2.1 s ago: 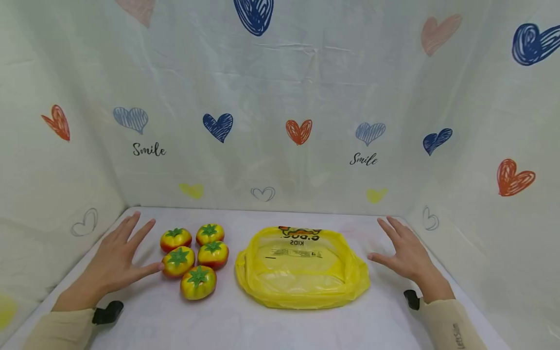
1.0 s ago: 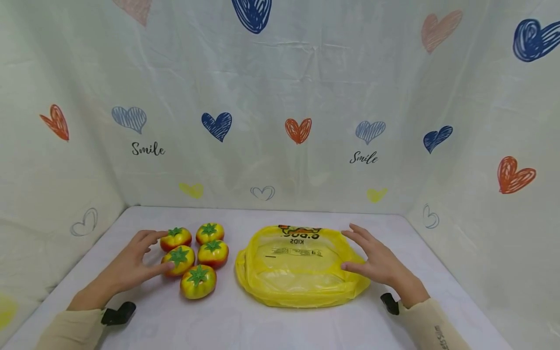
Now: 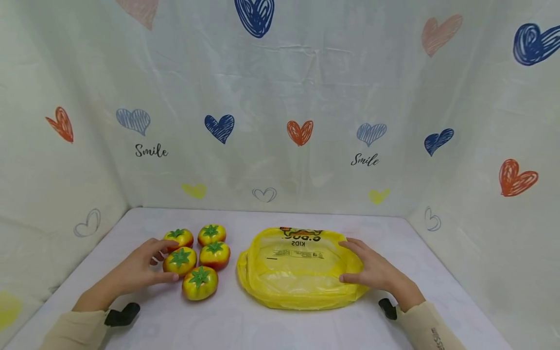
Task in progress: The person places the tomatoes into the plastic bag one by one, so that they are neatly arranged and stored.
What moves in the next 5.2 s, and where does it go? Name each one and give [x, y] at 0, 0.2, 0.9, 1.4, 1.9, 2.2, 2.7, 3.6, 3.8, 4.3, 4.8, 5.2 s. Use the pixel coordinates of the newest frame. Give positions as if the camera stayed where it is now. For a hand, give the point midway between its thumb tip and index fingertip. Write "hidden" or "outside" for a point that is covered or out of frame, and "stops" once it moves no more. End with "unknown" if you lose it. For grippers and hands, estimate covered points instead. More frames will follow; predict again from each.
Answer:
yellow-red tomato: [180, 262] [180, 262] [180, 262] [176, 264] [175, 263] [173, 260] [175, 254] [210, 240] [221, 239] [253, 243] [280, 249] [293, 252]
left hand: [174, 263] [175, 264] [176, 265] [175, 267] [174, 267] [172, 263] [173, 257] [210, 244] [220, 242] [254, 245] [280, 252] [294, 255]

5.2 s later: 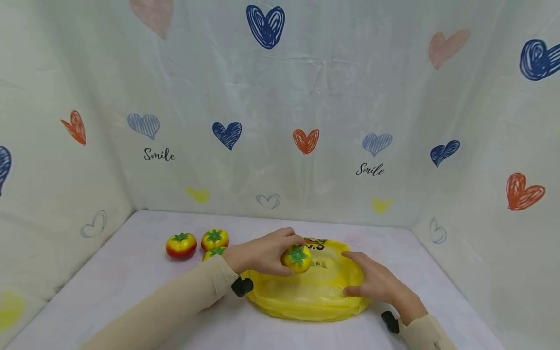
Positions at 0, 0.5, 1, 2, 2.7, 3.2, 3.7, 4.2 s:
yellow-red tomato: [297, 259] [314, 256] [324, 259] stops
left hand: [298, 262] [315, 259] [324, 263] [328, 263] [327, 263] [326, 262] [315, 258] [299, 260]

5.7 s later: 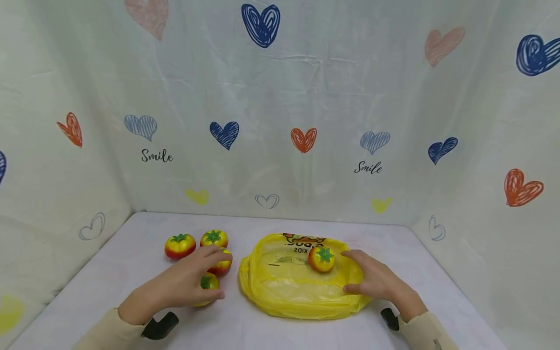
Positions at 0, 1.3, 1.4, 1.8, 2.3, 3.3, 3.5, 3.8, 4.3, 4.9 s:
yellow-red tomato: [202, 289] [202, 289] [202, 289] [202, 290] [203, 290] [207, 288] [212, 285] [222, 277] [240, 269] [264, 260]
left hand: [225, 282] [206, 294] [206, 295] [205, 295] [205, 296] [210, 293] [214, 290] [224, 284] [243, 273] [266, 265]

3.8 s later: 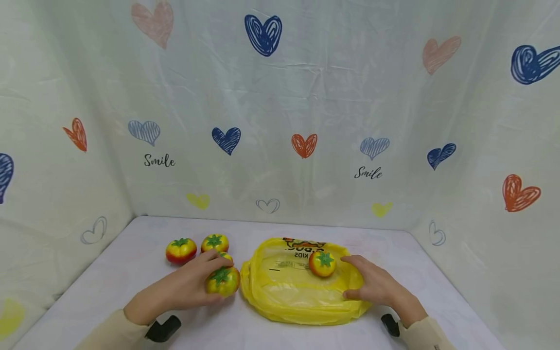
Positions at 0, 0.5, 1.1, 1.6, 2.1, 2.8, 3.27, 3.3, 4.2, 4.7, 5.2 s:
yellow-red tomato: [223, 281] [241, 272] [265, 264] [274, 260] [286, 255] [297, 259] [300, 261] stops
left hand: [225, 287] [244, 277] [267, 269] [277, 265] [289, 259] [300, 262] [302, 264] stops

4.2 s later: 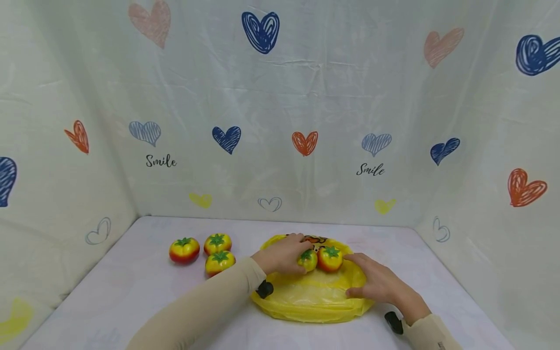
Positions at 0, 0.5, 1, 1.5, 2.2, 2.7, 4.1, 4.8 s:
left hand: [308, 263] [308, 263] [307, 264] [306, 263] [301, 261] [287, 264] [234, 272] [224, 268]

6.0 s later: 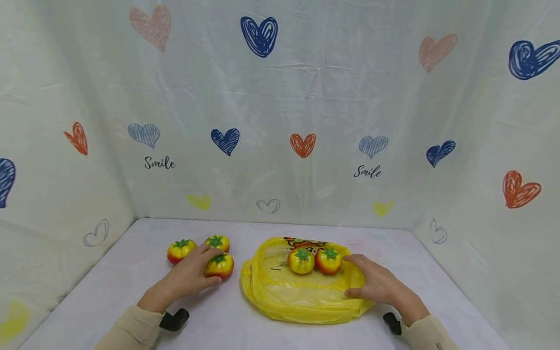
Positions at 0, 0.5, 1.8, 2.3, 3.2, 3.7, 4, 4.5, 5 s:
yellow-red tomato: [219, 267] [220, 267] [221, 269] [221, 270] [224, 263] [226, 261] [228, 257] [245, 253] [266, 254]
left hand: [218, 270] [218, 269] [220, 273] [223, 273] [225, 267] [226, 265] [229, 261] [245, 258] [267, 258]

